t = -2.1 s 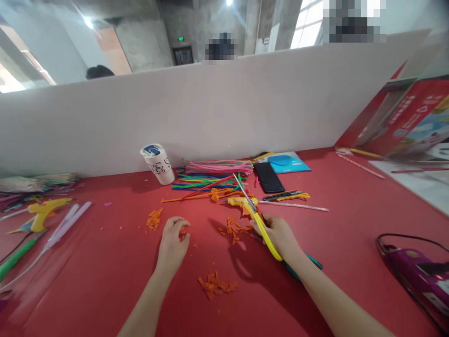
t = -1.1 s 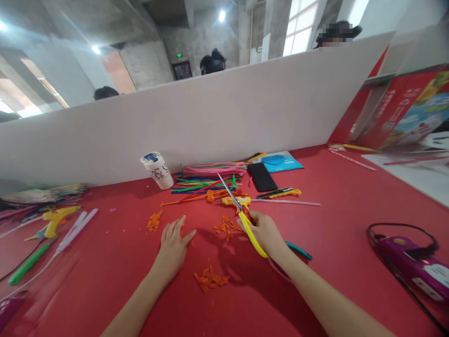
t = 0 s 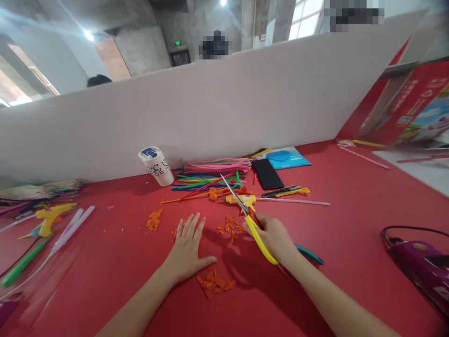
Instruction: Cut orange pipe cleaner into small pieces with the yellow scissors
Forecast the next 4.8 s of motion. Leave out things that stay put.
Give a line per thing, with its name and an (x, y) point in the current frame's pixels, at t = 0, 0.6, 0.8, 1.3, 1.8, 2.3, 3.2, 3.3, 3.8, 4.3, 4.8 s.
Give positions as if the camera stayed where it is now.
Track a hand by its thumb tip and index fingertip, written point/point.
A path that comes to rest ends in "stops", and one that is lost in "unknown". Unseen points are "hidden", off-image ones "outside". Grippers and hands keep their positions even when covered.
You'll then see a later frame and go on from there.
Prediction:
yellow-handled scissors: (248, 217) (247, 218) (246, 220) (245, 220) (243, 223) (218, 247) (228, 246) (227, 246) (224, 252) (224, 259) (224, 259)
left hand: (213, 256)/(206, 220) (209, 231)/(201, 212) (184, 223)/(176, 209) (187, 237)/(197, 229) (198, 269)/(197, 274) (218, 250)/(216, 251) (221, 253)/(227, 253) (221, 251)/(225, 252) (188, 229)/(188, 230) stops
right hand: (248, 226)/(256, 230) (247, 226)/(255, 230) (246, 227)/(253, 231) (245, 228)/(251, 232) (241, 229)/(249, 233) (215, 253)/(226, 256) (228, 255)/(238, 254) (228, 253)/(238, 253) (228, 257)/(232, 252) (224, 265)/(231, 257) (225, 265)/(232, 257)

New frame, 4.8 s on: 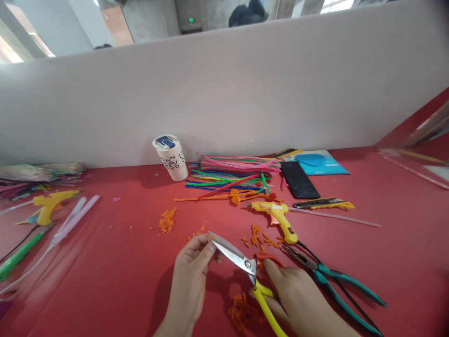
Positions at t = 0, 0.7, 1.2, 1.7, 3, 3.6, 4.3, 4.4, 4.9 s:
yellow-handled scissors: (255, 280) (255, 280) (259, 265) (265, 261) (250, 277) (250, 276) (271, 257) (272, 258) (258, 269)
short orange pipe cleaner piece: (211, 240) (211, 238) (233, 254) (254, 275) (209, 236) (209, 237) (248, 268) (253, 275) (228, 250)
left hand: (213, 243)/(215, 246) (213, 242)/(215, 241) (233, 257)/(235, 263) (255, 281)/(254, 280) (213, 243)/(213, 244) (213, 242)/(213, 243) (248, 271)/(250, 277) (253, 277)/(255, 283) (233, 256)/(228, 258)
right hand: (256, 289)/(265, 280) (256, 286)/(265, 278) (254, 271)/(262, 279) (257, 278)/(264, 280) (253, 284)/(261, 271) (252, 283)/(261, 273) (253, 266)/(254, 271) (253, 269)/(256, 274) (252, 277)/(271, 280)

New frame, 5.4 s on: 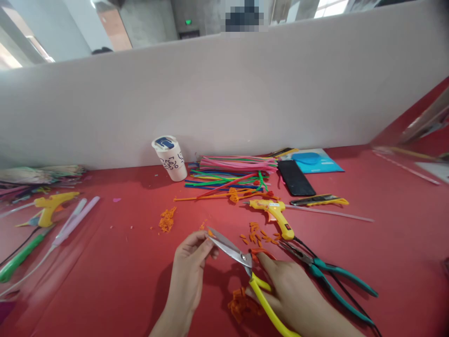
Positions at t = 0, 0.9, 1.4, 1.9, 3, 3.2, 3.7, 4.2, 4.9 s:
yellow-handled scissors: (251, 273) (252, 274) (251, 273) (270, 256) (264, 257) (261, 268) (250, 273) (250, 272) (253, 265)
short orange pipe cleaner piece: (210, 233) (209, 235) (209, 235) (250, 273) (248, 267) (225, 245) (211, 234) (208, 235) (215, 235)
left hand: (212, 240)/(212, 240) (212, 240)/(212, 240) (212, 240)/(212, 240) (251, 277)/(251, 280) (246, 267)/(243, 270) (229, 250)/(224, 249) (213, 241)/(213, 240) (211, 239)/(212, 240) (218, 242)/(217, 243)
right hand: (249, 286)/(257, 271) (254, 282)/(260, 268) (254, 282)/(262, 275) (251, 265)/(254, 269) (251, 268)/(268, 273) (254, 282)/(270, 277) (249, 283)/(258, 271) (255, 280)/(261, 273) (248, 272)/(263, 277)

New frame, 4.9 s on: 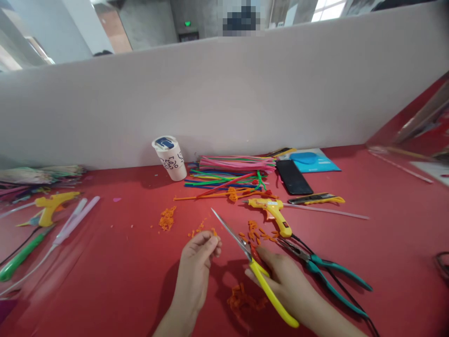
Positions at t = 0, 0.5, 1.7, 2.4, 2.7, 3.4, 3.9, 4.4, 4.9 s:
yellow-handled scissors: (252, 262) (259, 242) (273, 224) (283, 229) (283, 229) (279, 231) (264, 246) (254, 259) (256, 258)
short orange pipe cleaner piece: (214, 232) (248, 267) hidden hidden hidden hidden hidden hidden hidden
left hand: (217, 239)/(216, 240) (249, 271)/(245, 276) (224, 247)/(225, 247) (220, 236)/(209, 223) (239, 266)/(245, 267) (238, 283)/(245, 285) (244, 264)/(244, 270) (248, 263)/(246, 264) (244, 270)/(251, 273)
right hand: (246, 269)/(261, 273) (247, 255)/(259, 260) (268, 233)/(272, 236) (274, 237)/(280, 241) (275, 239)/(282, 243) (271, 240)/(280, 245) (258, 260)/(268, 263) (251, 270)/(258, 270) (258, 272)/(264, 272)

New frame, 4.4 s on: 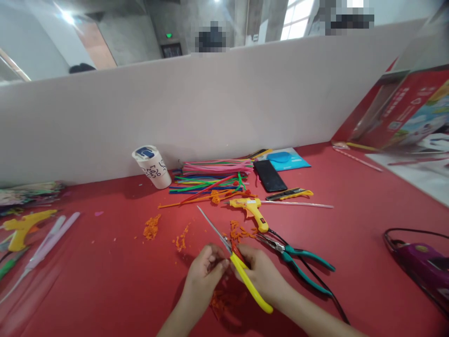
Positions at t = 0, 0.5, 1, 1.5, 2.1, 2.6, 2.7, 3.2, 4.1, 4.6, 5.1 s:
yellow-handled scissors: (233, 256) (234, 255) (233, 257) (231, 264) (230, 266) (230, 266) (231, 265) (230, 264) (233, 252) (231, 262) (230, 265)
short orange pipe cleaner piece: hidden hidden (226, 260) (189, 236) (187, 236) (188, 236) (188, 236) (188, 235) (227, 262) (192, 234) (189, 235)
left hand: (227, 261)/(225, 262) (225, 268)/(231, 270) (221, 263)/(223, 264) (192, 242)/(191, 240) (190, 241)/(191, 240) (189, 240)/(189, 239) (189, 240)/(189, 239) (189, 240)/(189, 239) (228, 267)/(227, 265) (193, 240)/(192, 238) (191, 241)/(189, 238)
right hand: (230, 267)/(236, 267) (237, 268)/(241, 268) (232, 266)/(244, 266) (234, 270)/(239, 261) (235, 272)/(237, 258) (237, 272)/(238, 258) (237, 273)/(239, 259) (238, 270)/(241, 261) (229, 260)/(238, 263) (231, 272)/(240, 266) (230, 275)/(238, 261)

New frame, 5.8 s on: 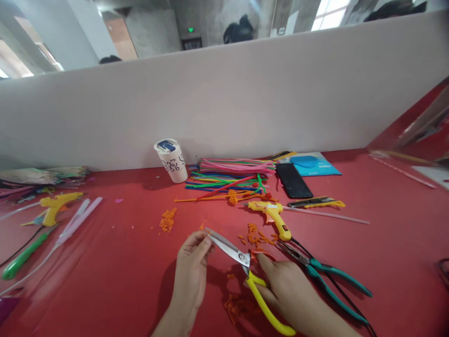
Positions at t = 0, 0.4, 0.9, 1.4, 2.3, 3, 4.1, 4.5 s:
yellow-handled scissors: (248, 271) (248, 271) (259, 254) (257, 261) (248, 270) (247, 273) (247, 267) (267, 252)
short orange pipe cleaner piece: (208, 234) (208, 234) (243, 261) (249, 269) (208, 233) (206, 233) (208, 233) (248, 268)
left hand: (209, 239)/(208, 236) (209, 238)/(208, 236) (243, 265)/(242, 264) (245, 274)/(248, 274) (208, 238)/(209, 236) (208, 238)/(209, 235) (211, 239)/(210, 237) (250, 273)/(250, 273)
right hand: (250, 278)/(259, 272) (252, 279)/(261, 273) (247, 263)/(255, 270) (253, 270)/(261, 273) (248, 281)/(258, 270) (249, 279)/(256, 271) (248, 274)/(258, 275) (249, 261)/(251, 263)

